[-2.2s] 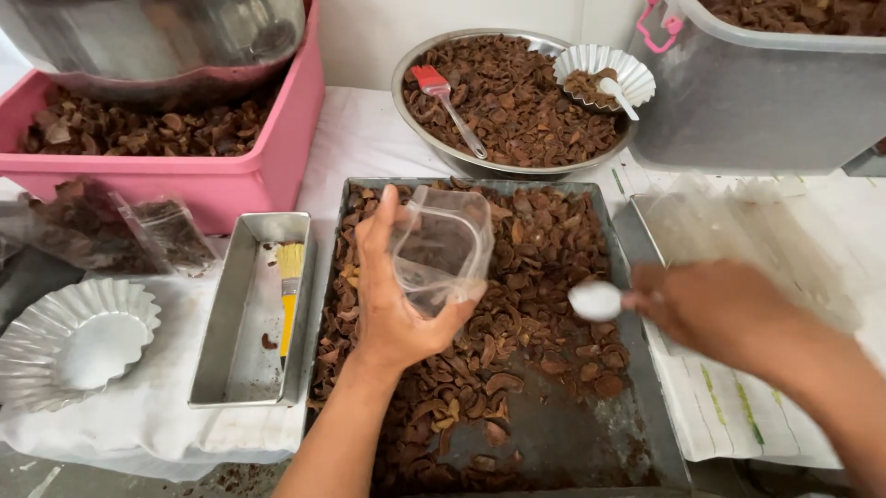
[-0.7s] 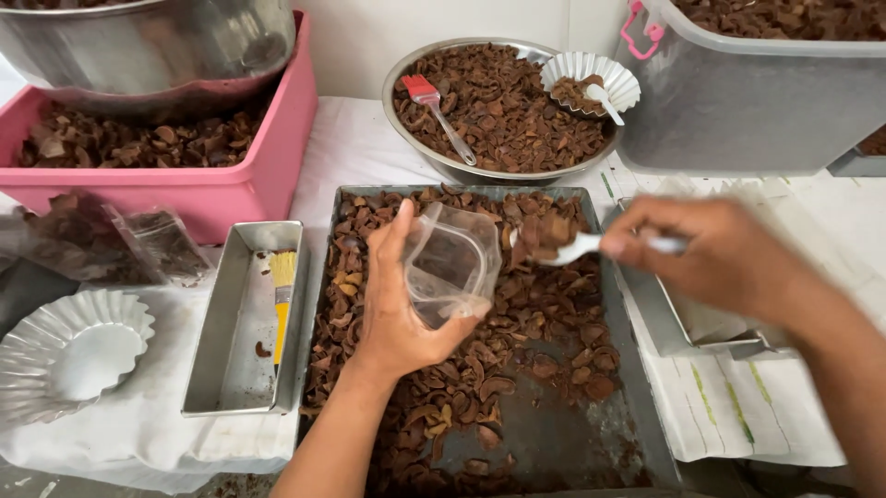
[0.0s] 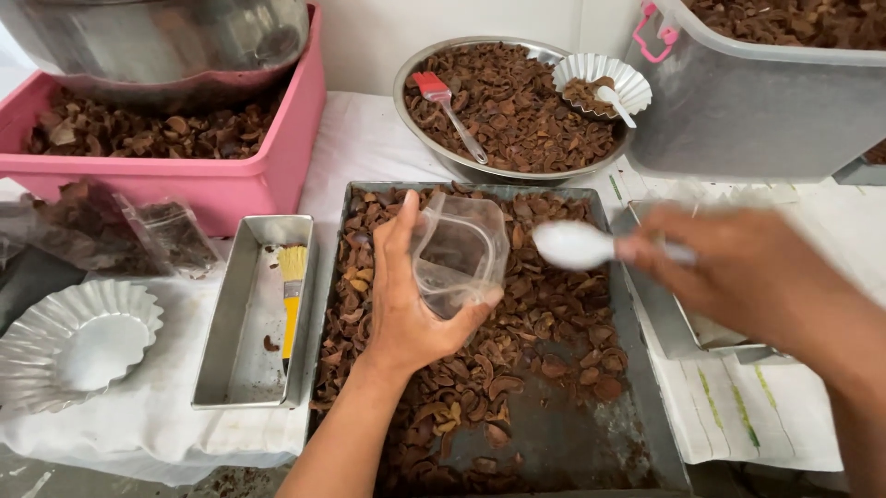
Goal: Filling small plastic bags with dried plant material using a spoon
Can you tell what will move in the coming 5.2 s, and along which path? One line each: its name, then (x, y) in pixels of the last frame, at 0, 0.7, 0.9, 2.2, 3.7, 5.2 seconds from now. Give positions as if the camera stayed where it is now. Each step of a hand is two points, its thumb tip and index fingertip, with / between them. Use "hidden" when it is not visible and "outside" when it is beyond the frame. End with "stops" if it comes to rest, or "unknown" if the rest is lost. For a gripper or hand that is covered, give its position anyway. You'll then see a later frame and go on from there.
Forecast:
clear plastic zip pouch: (458, 256) (462, 258) (462, 259) (469, 263) (431, 253) (459, 258)
white plastic spoon: (609, 249) (550, 315) (543, 309) (562, 275) (578, 387) (576, 272)
left hand: (498, 302)/(408, 202) (497, 298)/(413, 203) (498, 300)/(414, 204) (502, 312)/(424, 205) (476, 286)/(377, 201) (497, 314)/(409, 206)
right hand: (627, 266)/(635, 268) (554, 315)/(569, 319) (547, 309)/(561, 317) (569, 275)/(568, 289) (597, 380)/(607, 391) (591, 274)/(593, 290)

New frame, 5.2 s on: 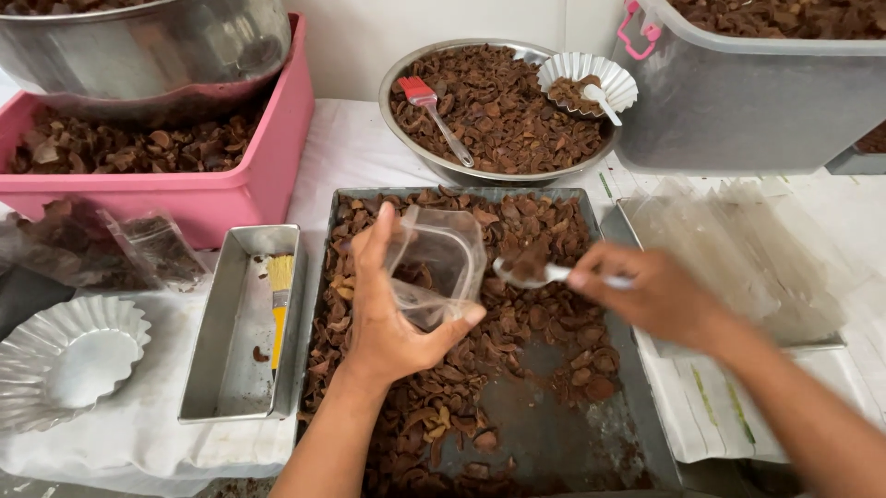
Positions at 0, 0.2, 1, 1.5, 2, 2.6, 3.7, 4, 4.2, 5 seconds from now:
clear plastic zip pouch: (436, 266) (452, 269) (425, 260) (428, 264) (427, 264) (454, 272) (437, 267) (438, 268) (439, 269) (459, 274)
white plastic spoon: (561, 274) (596, 240) (570, 356) (528, 302) (519, 301) (591, 238) (548, 301) (524, 294) (518, 292) (587, 230)
left hand: (477, 320)/(383, 215) (489, 326)/(405, 213) (468, 295)/(370, 208) (469, 296)/(374, 208) (469, 298)/(377, 210) (492, 321)/(402, 216) (477, 303)/(385, 214) (479, 306)/(384, 216) (479, 305)/(384, 216) (496, 323)/(410, 216)
right hand: (575, 276)/(578, 292) (613, 246)/(617, 264) (583, 349)/(595, 367) (525, 301)/(535, 309) (521, 301)/(528, 311) (610, 245)/(612, 263) (548, 302)/(562, 309) (530, 301)/(541, 300) (528, 298)/(538, 300) (603, 244)/(603, 250)

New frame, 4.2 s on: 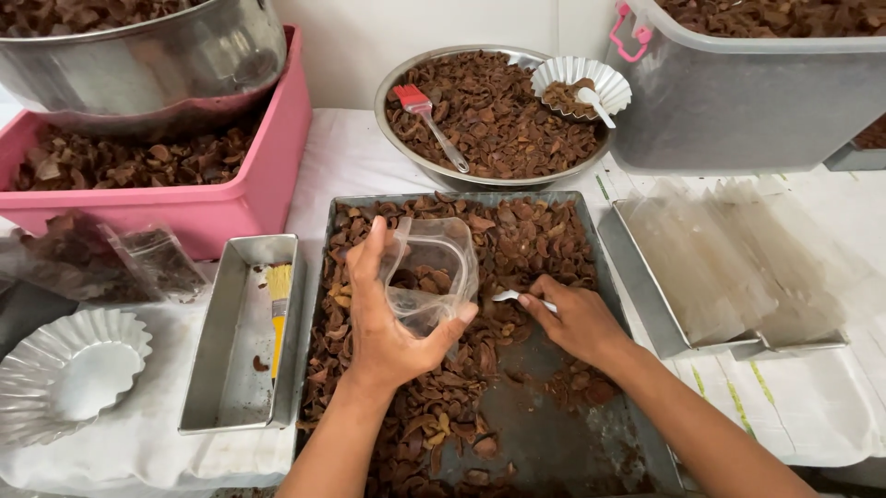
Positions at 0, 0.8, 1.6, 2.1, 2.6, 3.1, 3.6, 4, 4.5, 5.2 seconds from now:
clear plastic zip pouch: (431, 275) (450, 280) (466, 279) (510, 267) (491, 292) (456, 290) (441, 283) stops
white plastic spoon: (515, 296) (576, 234) (486, 209) (558, 194) (524, 224) (562, 275) (536, 294) (526, 288) (505, 282) (532, 256)
left hand: (471, 310)/(375, 224) (488, 328)/(400, 224) (482, 323)/(423, 230) (491, 345)/(459, 229) (528, 362)/(433, 242) (500, 333)/(387, 231) (484, 325)/(372, 230) (486, 322)/(368, 227) stops
right hand: (525, 302)/(535, 304) (592, 247)/(594, 253) (498, 279)/(487, 232) (537, 257)/(537, 214) (515, 286)/(516, 228) (569, 283)/(576, 290) (536, 292)/(551, 302) (520, 285)/(532, 300) (511, 279)/(523, 291) (538, 257)/(545, 272)

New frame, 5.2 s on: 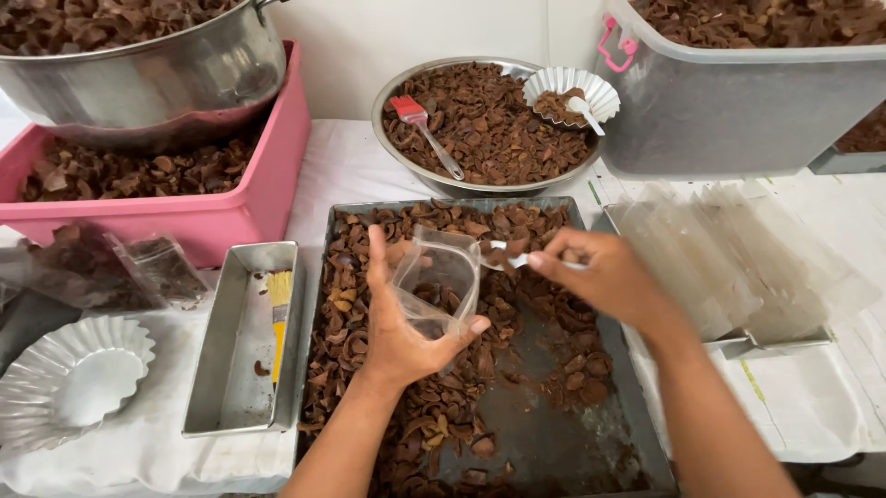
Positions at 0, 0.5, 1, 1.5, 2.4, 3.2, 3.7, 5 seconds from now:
white plastic spoon: (529, 259) (501, 232) (558, 333) (519, 316) (533, 292) (510, 229) (519, 307) (511, 293)
right hand: (534, 259)/(542, 274) (516, 245)/(538, 238) (571, 334)/(577, 348) (525, 316)/(534, 321) (545, 303)/(544, 309) (532, 254)/(552, 235) (524, 310)/(538, 312) (511, 298)/(518, 301)

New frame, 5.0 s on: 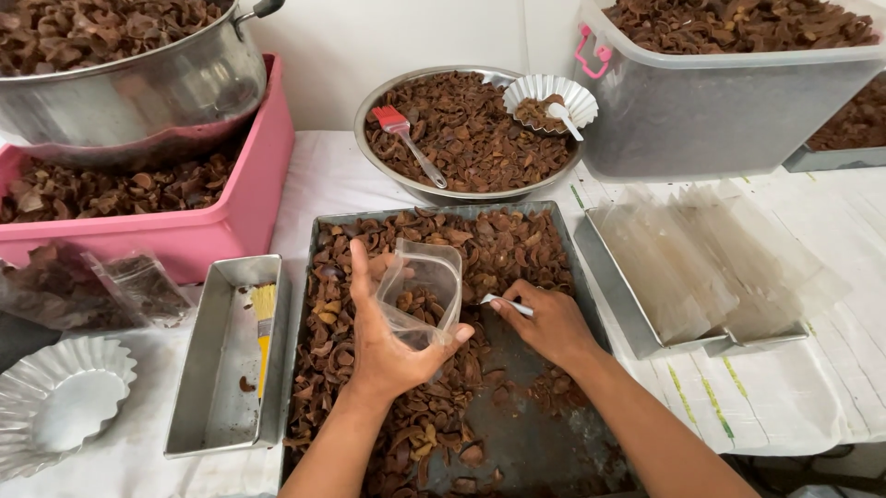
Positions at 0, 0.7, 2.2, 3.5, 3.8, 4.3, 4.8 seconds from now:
white plastic spoon: (497, 300) (502, 297) (553, 277) (496, 289) (497, 285) (513, 282) (547, 246)
right hand: (498, 305)/(505, 308) (503, 299)/(508, 304) (567, 286)/(593, 285) (499, 293)/(501, 296) (500, 289)/(501, 291) (520, 290)/(516, 295) (563, 257)/(566, 271)

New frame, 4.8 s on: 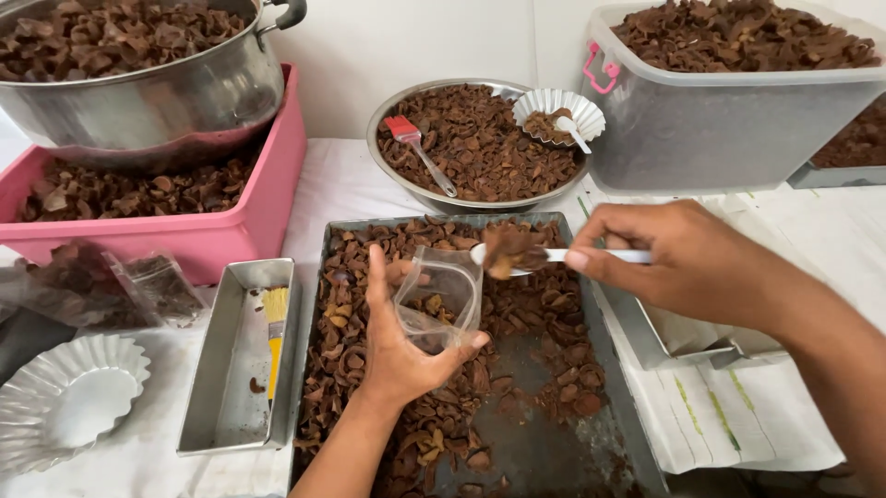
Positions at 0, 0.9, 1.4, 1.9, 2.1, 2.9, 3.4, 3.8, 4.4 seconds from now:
white plastic spoon: (558, 256) (529, 340) (504, 308) (506, 296) (509, 289) (538, 239) (511, 305) (509, 298) (518, 284)
left hand: (479, 339)/(372, 248) (471, 327)/(353, 251) (472, 332)/(356, 256) stops
right hand: (574, 267)/(576, 280) (534, 343)/(543, 349) (507, 313)/(511, 314) (511, 303)/(512, 304) (520, 301)/(518, 300) (554, 262)/(577, 255) (517, 311)/(524, 310) (511, 303)/(515, 304) (526, 292)/(524, 295)

